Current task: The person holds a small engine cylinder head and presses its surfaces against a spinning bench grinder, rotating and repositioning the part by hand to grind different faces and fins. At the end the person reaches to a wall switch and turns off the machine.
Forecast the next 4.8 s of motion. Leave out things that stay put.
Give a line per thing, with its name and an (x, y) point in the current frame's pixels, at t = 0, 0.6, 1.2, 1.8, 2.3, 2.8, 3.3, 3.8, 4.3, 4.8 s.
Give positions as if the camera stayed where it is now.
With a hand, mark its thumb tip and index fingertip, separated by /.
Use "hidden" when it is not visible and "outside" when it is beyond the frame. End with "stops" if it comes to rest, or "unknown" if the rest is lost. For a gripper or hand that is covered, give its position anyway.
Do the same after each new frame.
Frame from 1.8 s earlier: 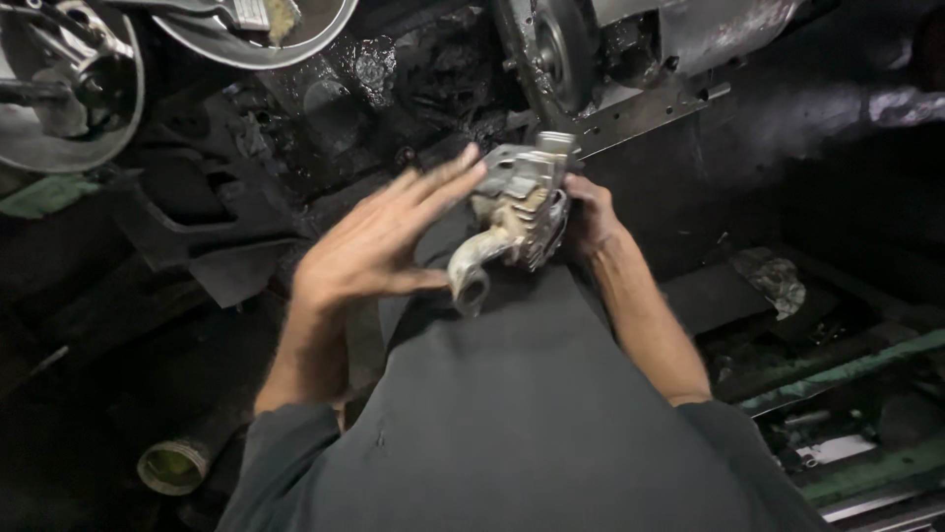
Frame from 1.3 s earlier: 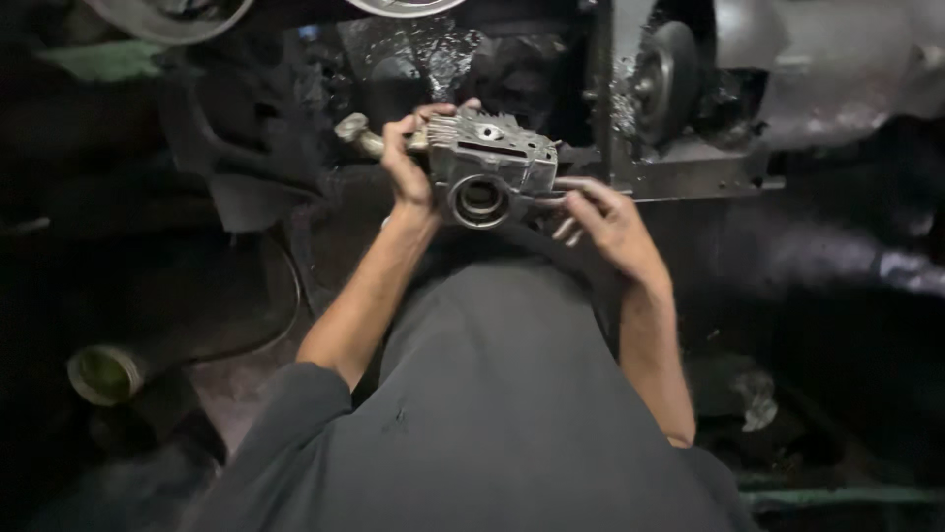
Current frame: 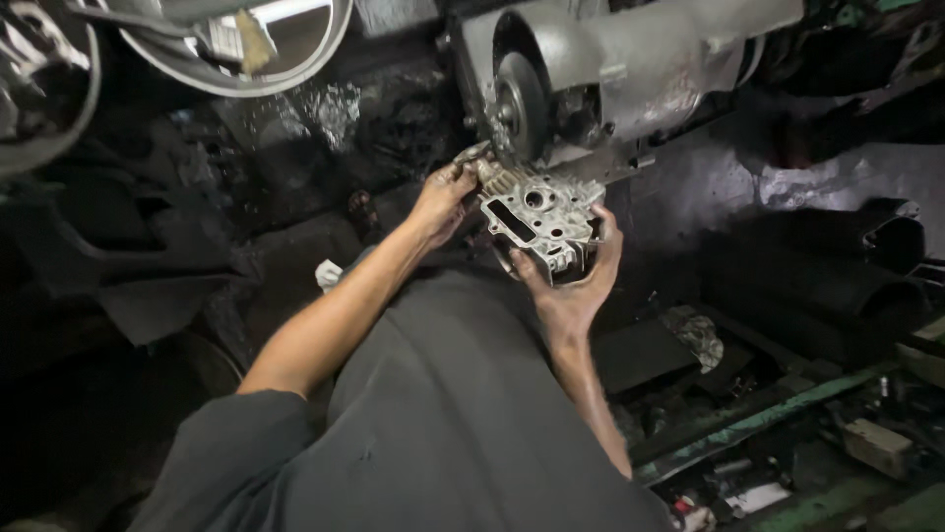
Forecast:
finned metal cylinder head with curved intake pipe: (543, 220) (562, 217) (571, 228) (575, 228) (550, 221) (543, 222) (556, 220) (574, 230) (557, 219) (569, 228)
left hand: (472, 165)/(488, 155) (501, 159)/(516, 167) (506, 161)/(519, 174) (514, 164)/(526, 168) (508, 166)/(515, 161) (497, 162)/(504, 165) (496, 160)/(499, 167) (474, 177)/(474, 161) (481, 151)/(478, 148) (477, 201)/(481, 169)
right hand: (513, 256)/(593, 209) (532, 221)/(613, 197) (563, 217)/(621, 202) (560, 229)/(631, 206) (513, 243)/(596, 204) (506, 244)/(592, 209) (526, 237)/(613, 203) (602, 248)/(615, 221) (584, 238)/(591, 220) (612, 254)/(604, 202)

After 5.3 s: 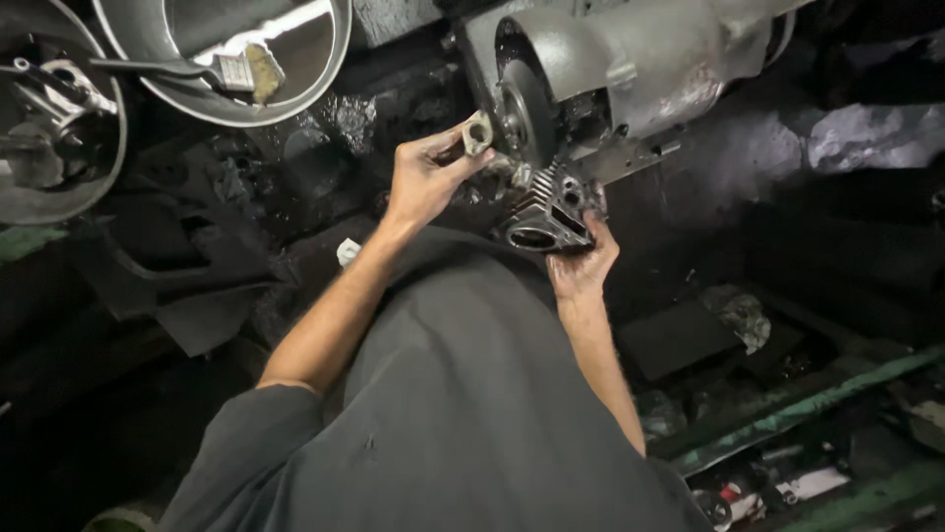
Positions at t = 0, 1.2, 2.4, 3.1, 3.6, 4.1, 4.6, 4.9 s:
finned metal cylinder head with curved intake pipe: (552, 210) (575, 216) (595, 203) (610, 282) (598, 262) (605, 246) (586, 244) (568, 255)
left hand: (486, 152)/(479, 114) (488, 175)/(478, 144) (465, 120)/(480, 114) (563, 291)/(589, 238) (605, 163)/(595, 189) (603, 148)/(590, 177) (587, 156)/(579, 178) (572, 161)/(565, 182)
right hand: (589, 216)/(593, 180) (628, 208)/(615, 183) (617, 238)/(645, 183) (655, 280)/(632, 242) (652, 264)/(621, 231) (657, 247)/(634, 226) (637, 247)/(614, 226) (611, 254)/(581, 228)

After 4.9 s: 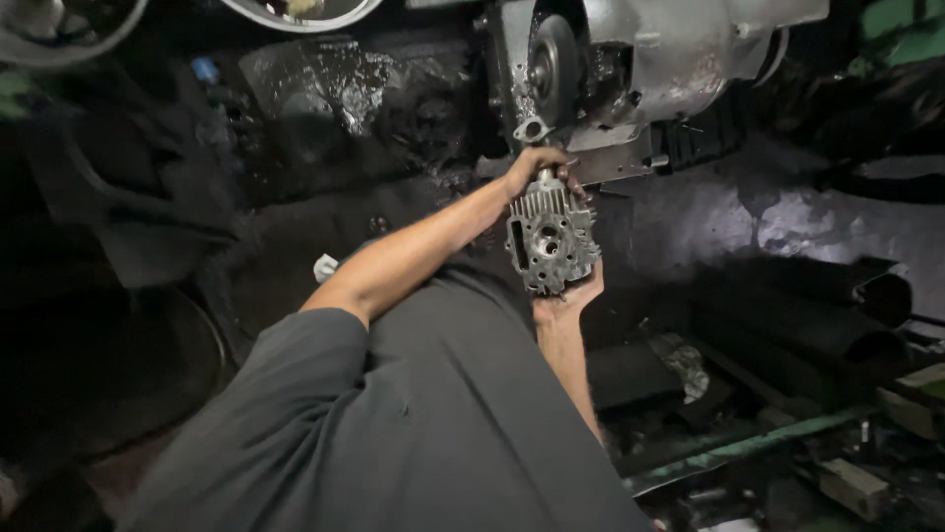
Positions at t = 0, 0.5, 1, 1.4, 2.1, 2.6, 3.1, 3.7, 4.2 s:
finned metal cylinder head with curved intake pipe: (552, 239) (502, 241) (518, 257) (526, 250) (530, 237) (564, 272) (592, 319) (554, 250) (554, 250)
left hand: (573, 151)/(563, 169) (493, 142)/(487, 160) (536, 195)/(545, 173) (541, 185)/(534, 163) (550, 163)/(504, 156) (601, 207)/(600, 197) (611, 266)/(629, 226) (561, 177)/(549, 180) (559, 176)/(539, 179)
right hand: (592, 245)/(569, 216) (565, 245)/(534, 219) (555, 271)/(533, 248) (565, 256)/(537, 241) (582, 236)/(548, 230) (605, 279)/(573, 258) (613, 341)/(616, 300) (603, 255)/(571, 232) (604, 253)/(573, 232)

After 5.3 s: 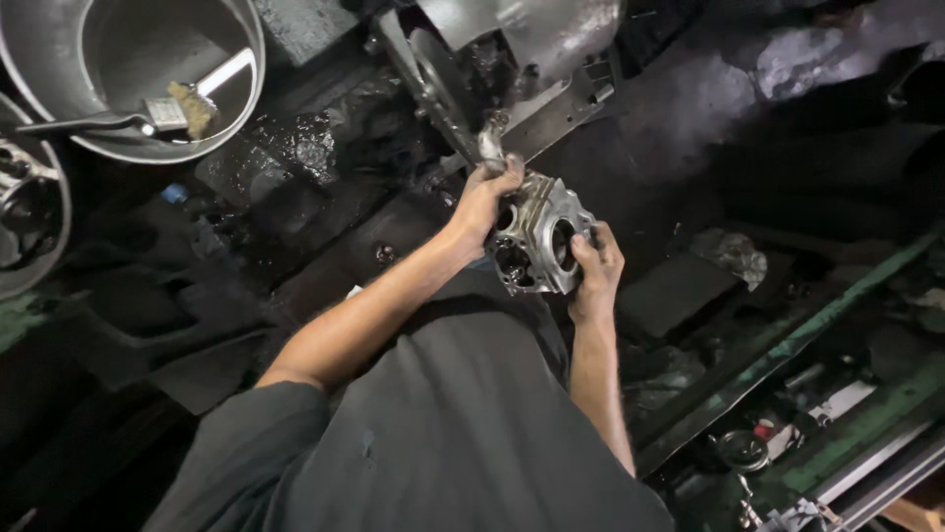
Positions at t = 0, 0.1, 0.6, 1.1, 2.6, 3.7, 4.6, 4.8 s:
finned metal cylinder head with curved intake pipe: (542, 233) (538, 233) (526, 225) (541, 243) (488, 238) (435, 193) (344, 185) (387, 187)
left hand: (517, 165)/(520, 173) (518, 168)/(521, 166) (501, 157)/(504, 155) (508, 180)/(519, 181) (464, 224)/(467, 167) (404, 188)/(424, 177) (350, 214)/(285, 141) (396, 224)/(336, 149)
right hand: (579, 240)/(576, 224) (576, 237)/(573, 226) (565, 217)/(561, 213) (582, 237)/(567, 221) (485, 256)/(474, 234) (481, 146)/(475, 155) (502, 160)/(488, 156) (514, 147)/(503, 154)

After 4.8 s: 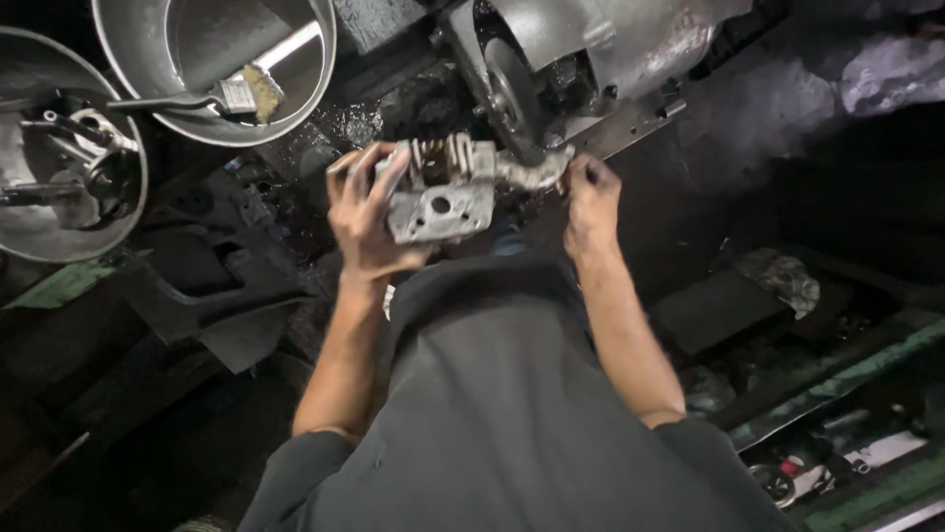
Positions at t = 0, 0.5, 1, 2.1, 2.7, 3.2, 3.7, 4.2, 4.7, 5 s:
finned metal cylinder head with curved intake pipe: (442, 189) (415, 186) (433, 160) (438, 161) (446, 169) (409, 207) (472, 218) (481, 211) (437, 228) (446, 197)
left hand: (449, 231)/(401, 154) (430, 218)/(370, 152) (450, 201)/(386, 127) (453, 209)/(402, 139) (440, 183)/(406, 125) (397, 225)/(366, 162) (473, 281)/(495, 299) (384, 260)/(355, 180) (394, 235)/(416, 215) (412, 205)/(404, 178)
right hand: (573, 156)/(561, 162) (536, 145)/(526, 156) (566, 128)/(559, 138) (568, 126)/(562, 129) (572, 118)/(561, 133) (538, 168)/(532, 176) (547, 247)/(502, 205) (556, 257)/(529, 175) (562, 200)/(539, 200) (560, 158)/(549, 175)

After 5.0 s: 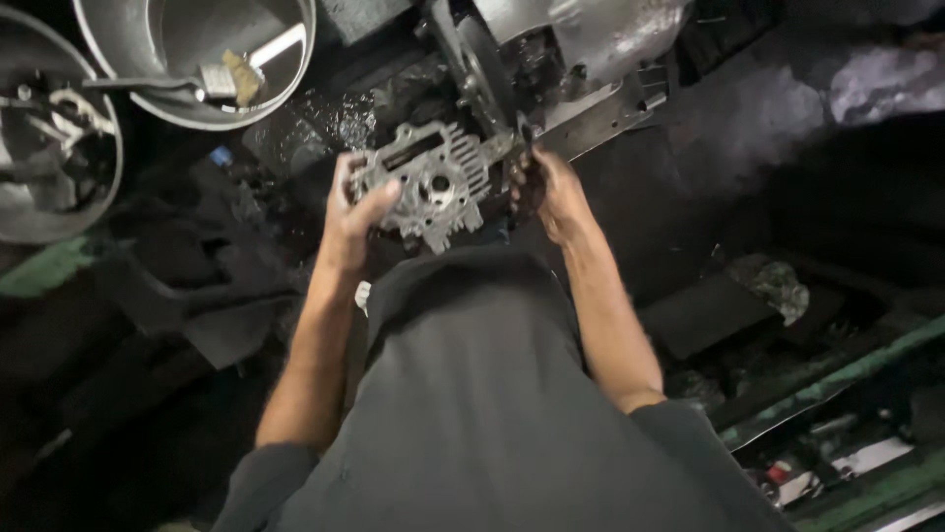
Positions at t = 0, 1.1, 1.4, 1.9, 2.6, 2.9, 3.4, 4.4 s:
finned metal cylinder head with curved intake pipe: (425, 185) (416, 176) (426, 187) (420, 207) (433, 206) (452, 214) (373, 259) (592, 336)
left hand: (387, 188)/(381, 163) (369, 173)/(380, 148) (380, 198)/(378, 166) (420, 261)/(390, 203) (431, 267)/(421, 220) (437, 278)/(422, 231) (308, 231)/(346, 227) (558, 248)/(577, 265)
right hand: (541, 149)/(531, 167) (541, 135)/(540, 154) (541, 136)/(538, 158) (536, 145)/(509, 156) (516, 138)/(501, 141) (595, 139)/(566, 146) (514, 221)/(508, 236) (605, 378)/(625, 304)

